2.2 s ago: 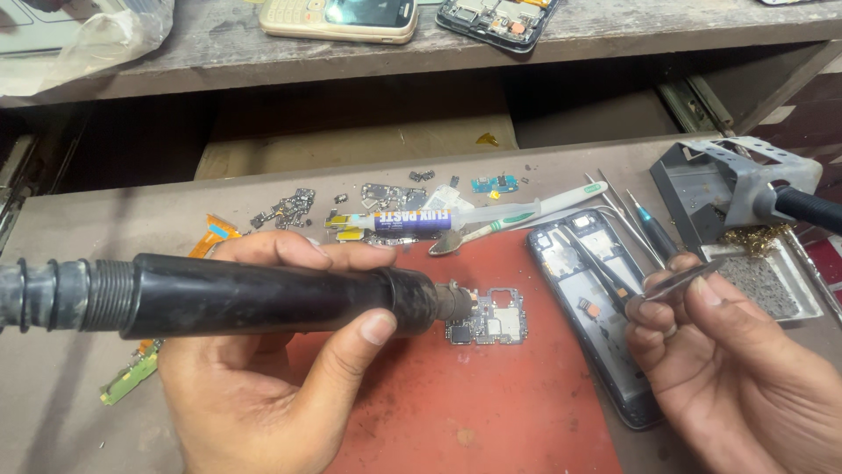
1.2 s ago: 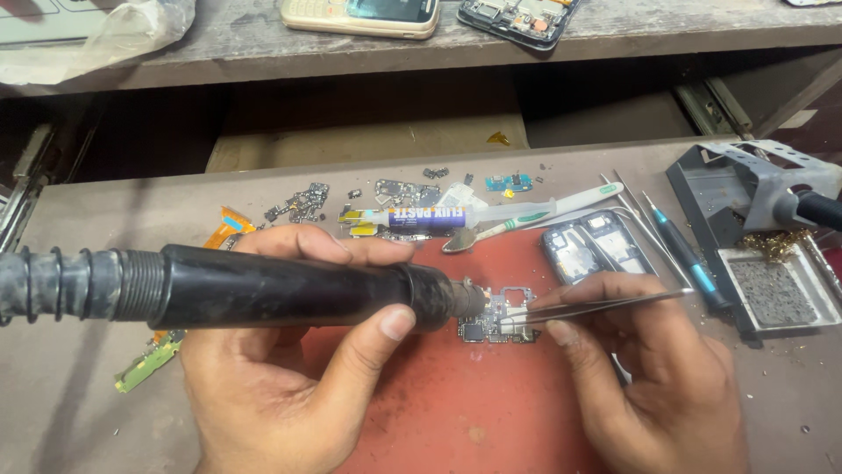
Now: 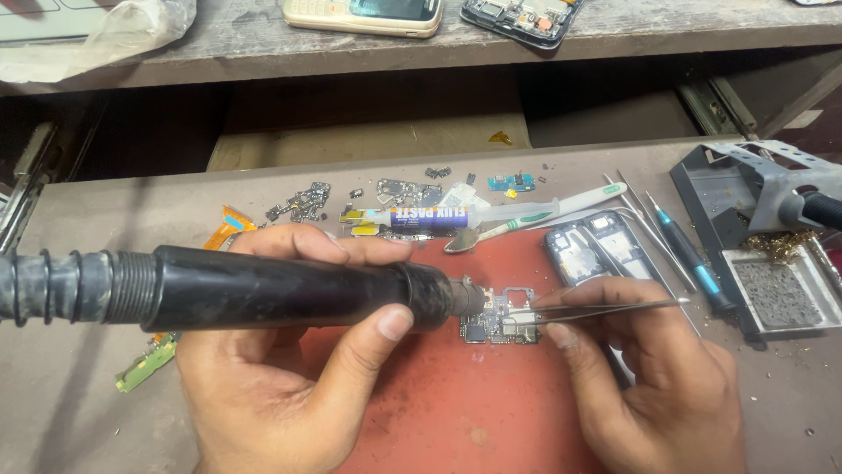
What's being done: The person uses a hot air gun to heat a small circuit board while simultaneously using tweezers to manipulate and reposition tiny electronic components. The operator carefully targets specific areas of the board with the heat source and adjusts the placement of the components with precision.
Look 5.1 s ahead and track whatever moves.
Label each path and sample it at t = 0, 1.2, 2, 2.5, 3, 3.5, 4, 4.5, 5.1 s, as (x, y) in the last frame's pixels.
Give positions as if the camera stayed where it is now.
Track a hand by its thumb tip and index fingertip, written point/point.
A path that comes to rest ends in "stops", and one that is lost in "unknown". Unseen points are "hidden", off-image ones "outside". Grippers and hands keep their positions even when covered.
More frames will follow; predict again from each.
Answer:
black hot air gun: (289, 291) (290, 292) (287, 292) (285, 293) (290, 294) (294, 298) (312, 299) stops
left hand: (397, 310)/(337, 245) (397, 308)/(337, 247) (395, 309)/(335, 247) (395, 310)/(335, 249) (398, 313)/(338, 253) (403, 321)/(343, 257) (411, 325)/(353, 258) stops

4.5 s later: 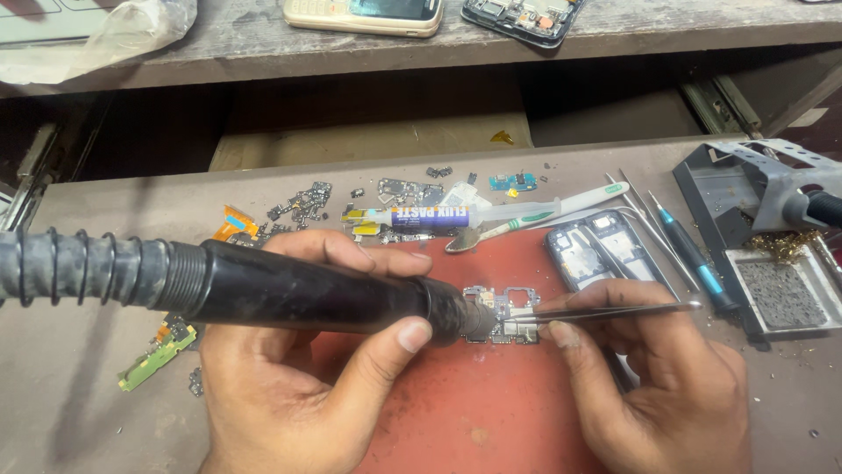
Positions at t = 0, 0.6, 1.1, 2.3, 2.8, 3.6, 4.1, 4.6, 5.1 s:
left hand: (416, 325)/(363, 255) (414, 321)/(361, 255) (414, 323)/(361, 254) (415, 315)/(362, 248) (415, 311)/(361, 244) (417, 312)/(365, 240) (415, 312)/(362, 242) (417, 316)/(364, 245) (409, 309)/(356, 240)

